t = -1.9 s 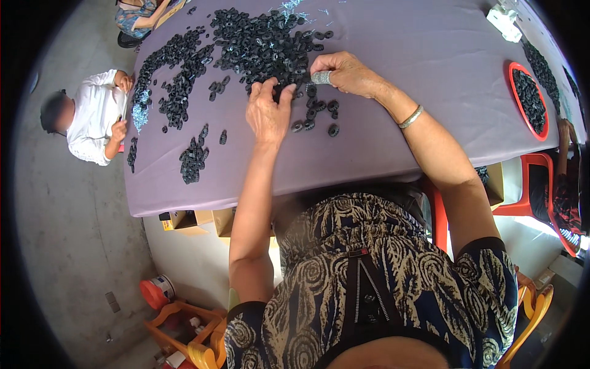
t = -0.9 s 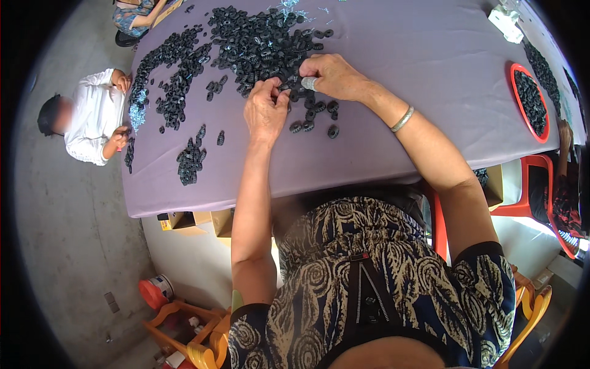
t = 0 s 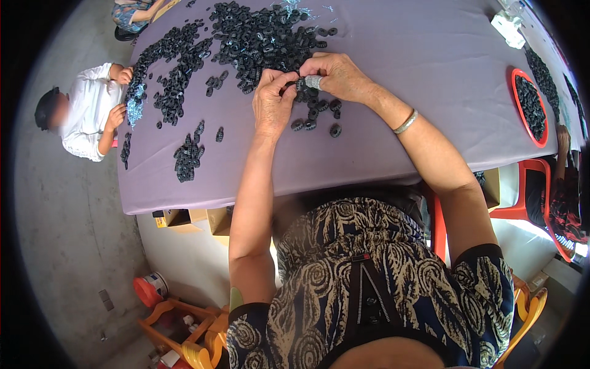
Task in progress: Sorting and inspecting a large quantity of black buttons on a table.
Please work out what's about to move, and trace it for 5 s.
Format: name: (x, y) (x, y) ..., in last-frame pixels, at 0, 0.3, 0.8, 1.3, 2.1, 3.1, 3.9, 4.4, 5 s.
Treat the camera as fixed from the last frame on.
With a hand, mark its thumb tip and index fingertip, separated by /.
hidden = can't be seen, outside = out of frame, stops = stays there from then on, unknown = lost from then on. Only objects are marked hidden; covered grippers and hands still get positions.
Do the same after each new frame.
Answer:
left hand: (294, 88)/(296, 75) (294, 89)/(295, 80) (289, 84)/(287, 76) (298, 88)/(296, 77) (296, 85)/(295, 81) (296, 83)/(296, 90) (278, 91)/(280, 89) (274, 102)/(275, 99) (297, 129)/(293, 117)
right hand: (310, 81)/(304, 76) (310, 79)/(308, 76) (310, 75)/(307, 72) (303, 81)/(307, 77) (308, 81)/(305, 76) (311, 73)/(308, 70) (315, 100)/(322, 97) (312, 80)/(310, 85) (311, 82)/(312, 86)

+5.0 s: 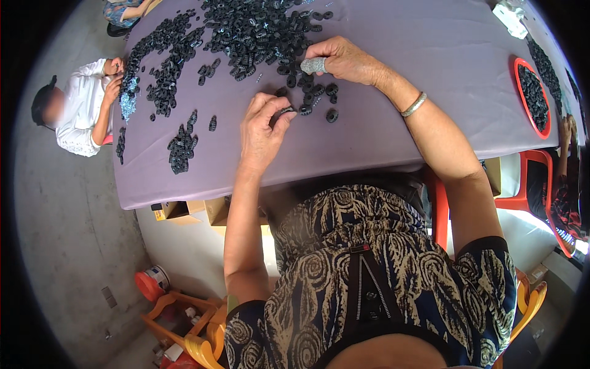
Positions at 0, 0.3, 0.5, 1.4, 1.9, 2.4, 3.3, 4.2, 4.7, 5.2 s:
black ribbed ring button: (287, 110) (283, 108) (278, 103) (284, 99) (289, 99) (284, 100) (283, 95) stops
left hand: (292, 115)/(287, 103) (290, 112)/(284, 100) (285, 109)/(278, 98) (285, 106)/(283, 94) (292, 106)/(289, 95) (287, 105)/(286, 94) stops
right hand: (305, 67)/(307, 71) (309, 76)/(309, 76) (312, 84)/(313, 82) (318, 89)/(317, 85) (300, 95)/(298, 90) (299, 99)/(285, 92) (343, 100)/(333, 96) (296, 80)/(288, 84) (289, 82)/(282, 84) (291, 87)/(287, 86)

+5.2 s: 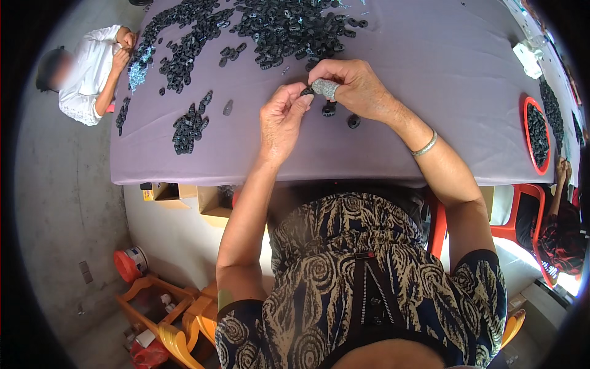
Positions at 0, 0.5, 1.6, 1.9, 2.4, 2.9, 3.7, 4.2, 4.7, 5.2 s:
black ribbed ring button: (307, 91) (308, 94) (315, 91) (331, 99) (328, 106) (244, 95) hidden hidden hidden hidden
black ribbed ring button: hidden hidden hidden hidden hidden (307, 89) (307, 89) (306, 82) (319, 96) (313, 86)
left hand: (309, 99)/(308, 89) (311, 101)/(310, 91) (316, 100)/(316, 87) (338, 109)/(337, 92) (340, 111)/(335, 95) (244, 98)/(237, 94) (252, 92)/(251, 82) (308, 86)/(305, 76) (320, 103)/(318, 91) (312, 94)/(311, 83)
right hand: (318, 86)/(314, 84) (318, 89)/(317, 87) (319, 76)/(332, 100) (330, 91)/(345, 108) (333, 95)/(345, 116) (333, 60)/(348, 74) (349, 68)/(335, 60) (350, 73)/(338, 66) (355, 78)/(356, 74) (342, 77)/(344, 74)

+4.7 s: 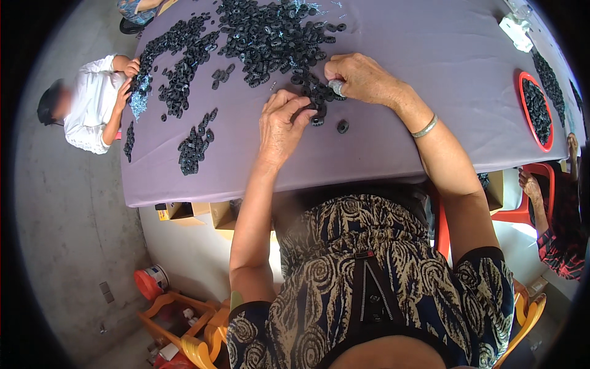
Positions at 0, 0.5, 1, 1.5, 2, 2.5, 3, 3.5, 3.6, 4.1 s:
black ribbed ring button: (307, 106) (299, 98) (302, 101) (300, 100) (300, 100) (303, 101) (299, 100) (285, 94) (282, 92) (277, 92)
left hand: (311, 112)/(306, 102) (301, 105)/(298, 94) (304, 107)/(303, 95) (305, 105)/(303, 98) (305, 106)/(302, 98) (308, 107)/(305, 96) (304, 104)/(302, 96) (292, 97)/(289, 90) (288, 95)/(284, 88) (281, 94)/(278, 87)
right hand: (341, 82)/(341, 79) (327, 84)/(329, 81) (311, 98)/(307, 93) (312, 99)/(309, 94) (312, 95)/(308, 92) (311, 97)/(311, 91) (321, 100)/(293, 96) (331, 78)/(313, 72) (329, 86)/(311, 83) (328, 85)/(316, 79)

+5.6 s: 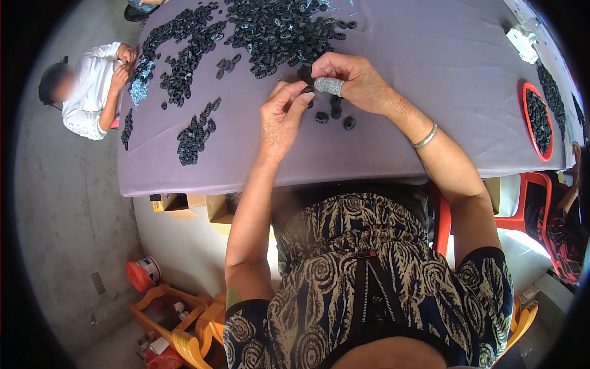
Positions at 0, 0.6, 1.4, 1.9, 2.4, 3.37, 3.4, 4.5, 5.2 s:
black ribbed ring button: (307, 89) (310, 91) (314, 93) (314, 94) (314, 95) (314, 87) (314, 87) (236, 125) hidden
left hand: (311, 97)/(308, 86) (313, 98)/(311, 87) (316, 100)/(314, 91) (316, 100)/(315, 90) (316, 101)/(317, 92) (316, 95)/(315, 83) (316, 94)/(315, 82) (238, 128)/(234, 120) (304, 95)/(276, 71)
right hand: (319, 85)/(318, 79) (321, 86)/(315, 80) (324, 88)/(319, 80) (325, 87)/(319, 78) (325, 91)/(318, 82) (315, 70)/(330, 95) (315, 73)/(331, 98) (359, 110)/(365, 81) (318, 80)/(320, 57)

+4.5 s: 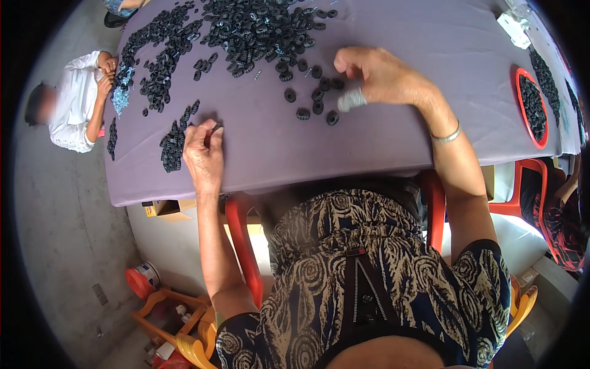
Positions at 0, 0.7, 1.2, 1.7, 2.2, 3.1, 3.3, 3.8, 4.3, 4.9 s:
handful of black ring buttons: hidden (274, 49) (274, 49) (273, 46) (293, 50) (293, 81) stops
small light blue pin: hidden hidden hidden hidden hidden (271, 61) (282, 61) (287, 58) (277, 48) (287, 47)
left hand: (219, 130)/(214, 122) (284, 90)/(254, 68) (272, 86)/(223, 68) (276, 76)/(255, 43) (289, 60)/(284, 44) (260, 67)/(268, 57) (274, 67)/(277, 56) (285, 63)/(283, 53) (277, 52)/(275, 46) (283, 50)/(286, 44)
right hand: (342, 103)/(347, 72) (298, 74)/(299, 49) (329, 46)/(337, 9) (308, 46)/(291, 22) (309, 48)/(293, 40) (328, 51)/(324, 45) (315, 65)/(301, 62) (323, 44)/(318, 41) (317, 38)/(311, 31) (289, 53)/(283, 63)

